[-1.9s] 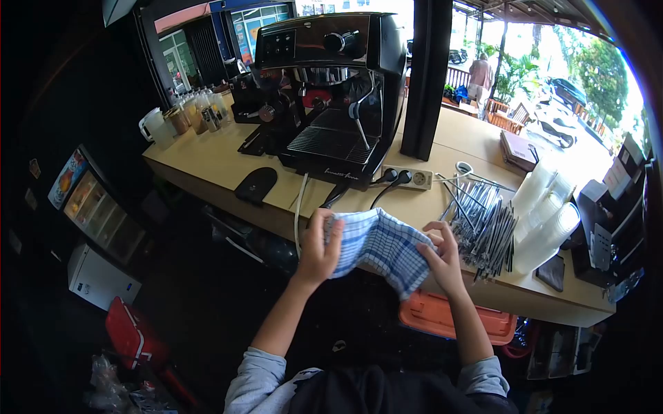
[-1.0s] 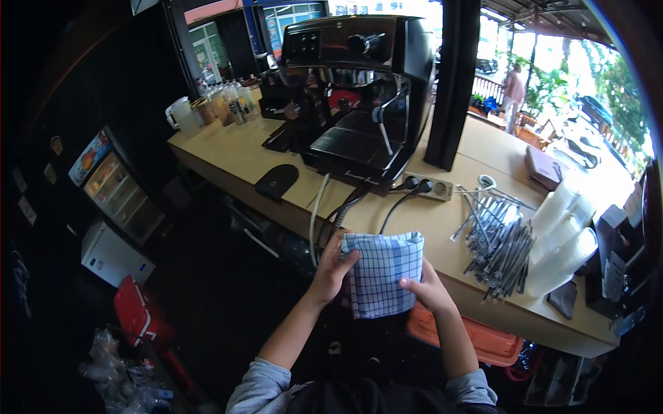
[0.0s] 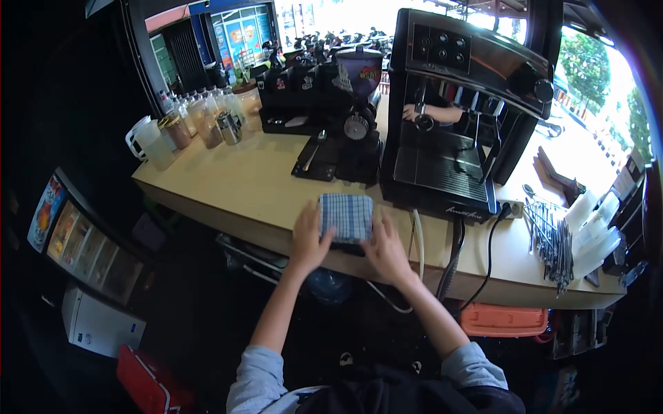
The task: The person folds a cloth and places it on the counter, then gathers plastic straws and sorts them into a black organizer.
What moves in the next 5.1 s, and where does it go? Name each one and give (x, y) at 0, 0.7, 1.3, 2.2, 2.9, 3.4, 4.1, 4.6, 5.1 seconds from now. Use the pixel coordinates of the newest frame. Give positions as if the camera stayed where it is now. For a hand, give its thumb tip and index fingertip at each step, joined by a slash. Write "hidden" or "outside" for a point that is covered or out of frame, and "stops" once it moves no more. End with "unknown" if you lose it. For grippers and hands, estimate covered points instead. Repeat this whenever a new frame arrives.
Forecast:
loose pile of wrapped black straws: (550, 240) (550, 240) (550, 240) (550, 240) (554, 243) (552, 251) (556, 244) (558, 245) (564, 244)
left hand: (333, 229)/(319, 205) (334, 297)/(333, 298) (344, 386)/(339, 386) (535, 228)/(543, 215) (546, 219)/(545, 218) (542, 230)/(538, 220) (548, 230)/(544, 220) (545, 227)/(541, 219) (553, 229)/(546, 224)
right hand: (365, 242)/(375, 216) (396, 315)/(404, 318) outside (573, 298)/(579, 288) (572, 277)/(572, 266) (571, 227)/(572, 220) (553, 192)/(552, 193) (563, 188)/(564, 188) (574, 245)/(575, 232)

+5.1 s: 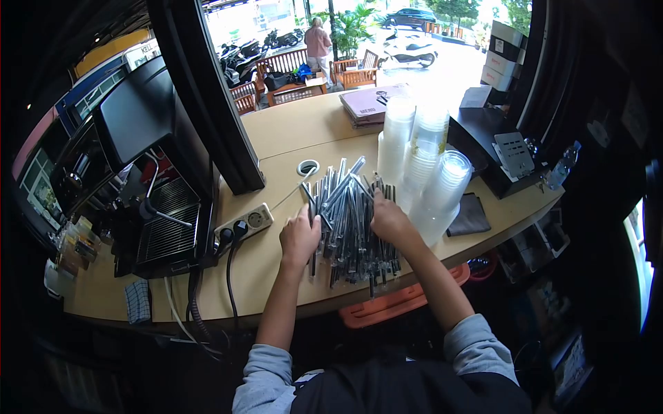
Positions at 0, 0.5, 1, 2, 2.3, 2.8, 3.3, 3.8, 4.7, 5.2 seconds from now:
loose pile of wrapped black straws: (350, 226) (350, 218) (332, 214) (314, 217) (319, 222) (310, 216) (325, 223) stops
thick bundle of wrapped black straws: hidden hidden hidden (373, 211) (375, 204) (373, 187) (312, 238) (260, 246) (219, 263) (244, 295)
left hand: (317, 217)/(310, 212) (364, 226)/(348, 210) (339, 232)/(320, 213) (352, 229)/(342, 210) (374, 255)/(365, 244) (356, 216)/(348, 205) (313, 217)/(315, 205) (259, 226)/(263, 226) (232, 257)/(231, 253) (256, 288)/(256, 281)
right hand: (379, 215)/(380, 192) (369, 223)/(393, 203) (352, 226)/(367, 199) (367, 213)/(377, 183) (371, 204)/(380, 176) (363, 187)/(374, 157) (306, 254)/(310, 213) (289, 289)/(287, 270) (268, 282)/(266, 289) (379, 231)/(386, 226)

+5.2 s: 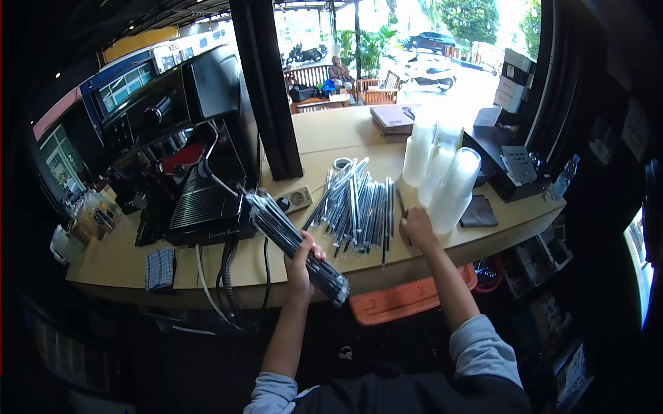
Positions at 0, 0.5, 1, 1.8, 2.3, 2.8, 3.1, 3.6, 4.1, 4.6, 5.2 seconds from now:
thick bundle of wrapped black straws: (295, 246) (342, 267) (266, 310) (122, 411) (99, 382) (90, 302) (90, 270) (100, 243) (112, 234) (99, 229) (94, 234)
small bunch of wrapped black straws: (404, 212) (402, 221) (306, 298) (125, 388) (103, 364) (95, 290) (95, 261) (106, 233) (118, 222) (103, 246) (100, 230)
left hand: (309, 238)/(308, 235) (357, 261)/(354, 258) (285, 303)/(281, 296) (124, 408)/(125, 404) (100, 378)/(101, 375) (93, 300)/(94, 298) (92, 269)/(94, 267) (100, 243)/(105, 241) (114, 234)/(117, 235) (98, 226)/(104, 225) (96, 237)/(98, 233)
right hand: (404, 217)/(410, 213) (405, 230)/(402, 240) (309, 306)/(315, 321) (123, 394)/(127, 401) (97, 365)/(97, 364) (90, 289)/(92, 293) (88, 258)/(91, 260) (99, 233)/(101, 234) (111, 220)/(113, 221) (103, 246)/(97, 240) (93, 231)/(96, 229)

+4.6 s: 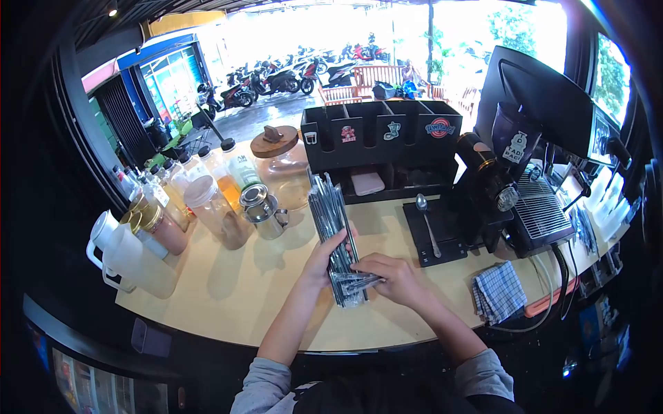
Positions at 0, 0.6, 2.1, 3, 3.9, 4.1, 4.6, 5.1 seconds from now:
thick bundle of wrapped black straws: (336, 240) (332, 254) (339, 260) (334, 255) (343, 264) (349, 267) (334, 261) (346, 263)
small bunch of wrapped black straws: (369, 279) (380, 245) (377, 236) (395, 245) (392, 243) (389, 241) (402, 231) (383, 240)
left hand: (343, 232)/(351, 232) (359, 261)/(357, 252) (356, 265)/(355, 261) (352, 264)/(352, 256) (361, 270)/(362, 264) (368, 275)/(368, 269) (353, 260)/(353, 256) (364, 268)/(362, 263)
right hand: (370, 280)/(357, 267) (358, 248)/(356, 241) (351, 239)/(356, 240) (364, 256)/(364, 248) (380, 231)/(378, 238) (363, 239)/(367, 235) (389, 219)/(390, 222) (357, 247)/(364, 239)

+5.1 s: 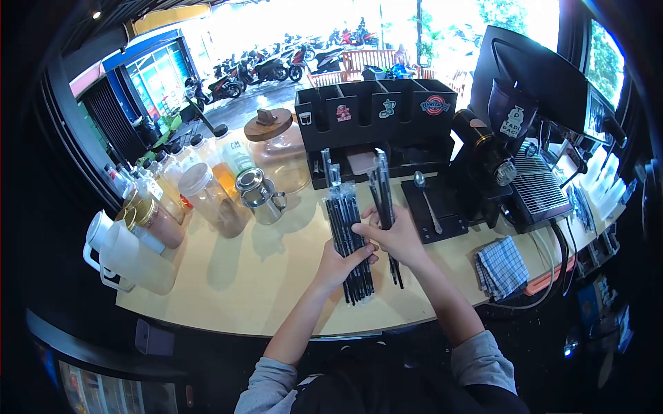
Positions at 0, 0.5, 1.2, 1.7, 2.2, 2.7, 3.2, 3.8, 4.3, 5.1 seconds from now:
thick bundle of wrapped black straws: (349, 241) (351, 244) (349, 240) (343, 238) (329, 236) (333, 230) (342, 238) (345, 241) (356, 244) (359, 246)
small bunch of wrapped black straws: (386, 215) (389, 218) (396, 214) (405, 210) (420, 208) (385, 243) (412, 202) (401, 209) stops
left hand: (368, 245)/(365, 241) (366, 247)/(369, 239) (375, 249)/(367, 241) (367, 242)/(361, 236) (341, 226)/(342, 225) (349, 229)/(349, 224) (364, 242)/(362, 237) (363, 242)/(366, 240) (373, 246)/(378, 238) (378, 244)/(376, 235)
right hand: (360, 223)/(366, 216) (366, 223)/(372, 220) (375, 215)/(380, 216) (396, 196)/(394, 198) (392, 215)/(391, 210) (371, 260)/(368, 246) (404, 186)/(396, 197) (380, 210)/(381, 216) (370, 219)/(373, 210) (376, 211)/(389, 211)

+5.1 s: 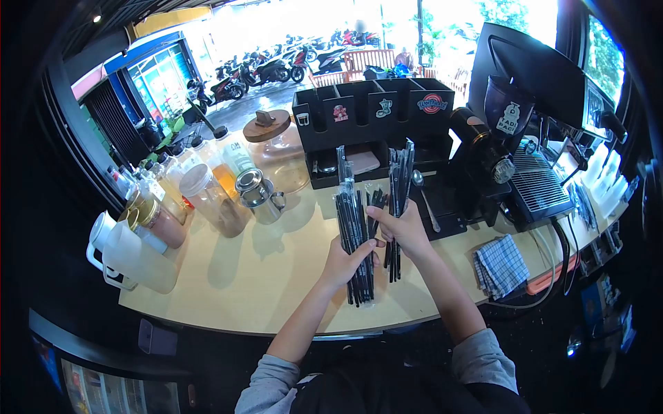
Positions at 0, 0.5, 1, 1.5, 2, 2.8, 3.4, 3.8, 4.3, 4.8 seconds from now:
thick bundle of wrapped black straws: (354, 244) (349, 238) (334, 234) (326, 234) (326, 222) (340, 238) (347, 239) (341, 238) (337, 237) (347, 240)
small bunch of wrapped black straws: (397, 210) (394, 209) (413, 197) (419, 200) (368, 254) (398, 206) (391, 211) (389, 211) (402, 208) (400, 210)
left hand: (373, 242)/(372, 233) (366, 234)/(368, 232) (348, 228)/(349, 224) (332, 220)/(337, 220) (329, 201)/(342, 202) (356, 236)/(363, 234) (362, 237)/(366, 234) (360, 236)/(361, 232) (355, 235)/(354, 231) (364, 240)/(365, 237)
right hand: (370, 209)/(383, 209) (373, 202)/(380, 208) (403, 177)/(400, 184) (387, 203)/(384, 195) (367, 256)/(355, 242) (391, 185)/(385, 193) (365, 211)/(371, 212) (372, 205)/(371, 207) (387, 192)/(387, 195) (375, 208)/(377, 208)

